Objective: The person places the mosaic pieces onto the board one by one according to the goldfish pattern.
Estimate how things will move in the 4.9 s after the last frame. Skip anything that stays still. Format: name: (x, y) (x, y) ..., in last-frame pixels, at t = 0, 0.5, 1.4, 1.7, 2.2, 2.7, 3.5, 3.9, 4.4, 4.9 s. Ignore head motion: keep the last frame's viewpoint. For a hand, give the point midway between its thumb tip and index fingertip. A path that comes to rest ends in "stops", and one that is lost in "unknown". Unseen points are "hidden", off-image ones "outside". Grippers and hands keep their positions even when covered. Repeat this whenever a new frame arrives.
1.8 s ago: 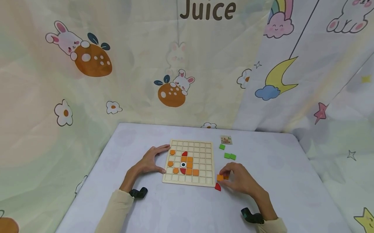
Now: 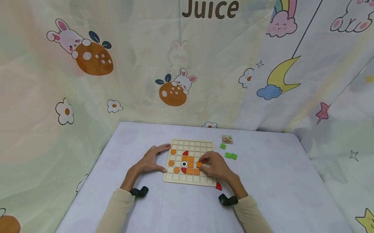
orange square tile: (226, 176) (226, 176) (226, 176) (226, 176) (226, 176) (226, 176) (226, 175) (225, 173) (223, 169) (218, 166)
right hand: (200, 166) (200, 167) (199, 167) (201, 166) (213, 167) (224, 174) (228, 178) (228, 176) (225, 171) (220, 168)

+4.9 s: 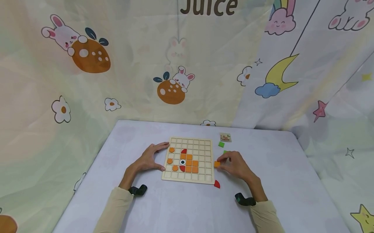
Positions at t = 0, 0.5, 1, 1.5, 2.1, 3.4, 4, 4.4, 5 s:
orange square tile: (217, 164) (211, 161) (206, 160) (202, 158) (200, 157) (196, 157) stops
right hand: (218, 166) (212, 163) (207, 161) (204, 159) (201, 159) (199, 159) (198, 158) (205, 160) (217, 182)

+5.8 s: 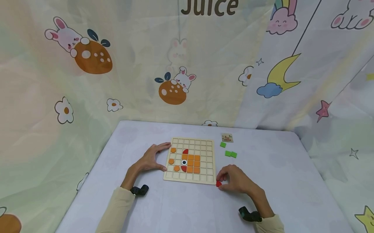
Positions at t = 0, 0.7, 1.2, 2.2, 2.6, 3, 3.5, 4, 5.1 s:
red quarter-circle tile: (219, 184) (217, 175) (212, 172) (208, 170) (207, 170) (205, 170) stops
right hand: (220, 186) (217, 178) (213, 175) (208, 172) (206, 173) (205, 174) (205, 174) (206, 172) (214, 164)

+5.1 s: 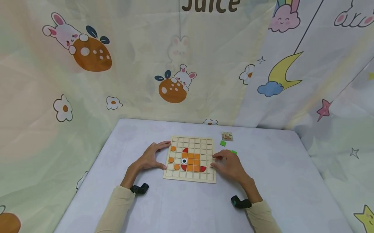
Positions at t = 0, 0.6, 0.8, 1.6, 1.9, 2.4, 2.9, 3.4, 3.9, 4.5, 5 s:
green square tile: (234, 152) (234, 152) (234, 153) (234, 153) (233, 152) (224, 153) (216, 152) (211, 152) stops
right hand: (214, 163) (234, 154) (236, 154) (237, 155) (236, 155) (227, 155) (218, 154) (213, 153) (212, 153) (212, 152) (225, 152)

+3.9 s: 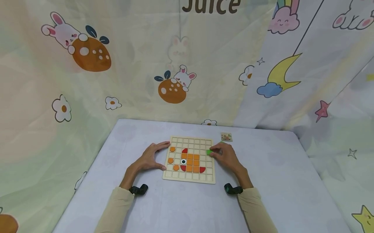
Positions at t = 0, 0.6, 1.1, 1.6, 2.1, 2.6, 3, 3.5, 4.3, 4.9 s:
green square tile: (227, 153) (227, 153) (227, 153) (227, 153) (227, 153) (227, 151) (224, 152) (218, 152) (206, 151) (203, 152)
right hand: (211, 153) (212, 153) (225, 153) (229, 155) (230, 154) (230, 153) (227, 154) (219, 154) (207, 153) (204, 153)

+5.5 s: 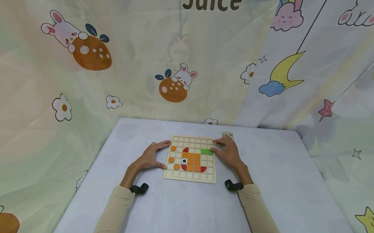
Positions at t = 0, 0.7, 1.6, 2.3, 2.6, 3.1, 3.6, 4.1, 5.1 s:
green square tile: hidden (223, 143) (219, 145) (211, 146) (208, 146) (205, 145) stops
right hand: (214, 146) (226, 144) (222, 145) (213, 146) (210, 146) (207, 146) (207, 146) (207, 146) (215, 140)

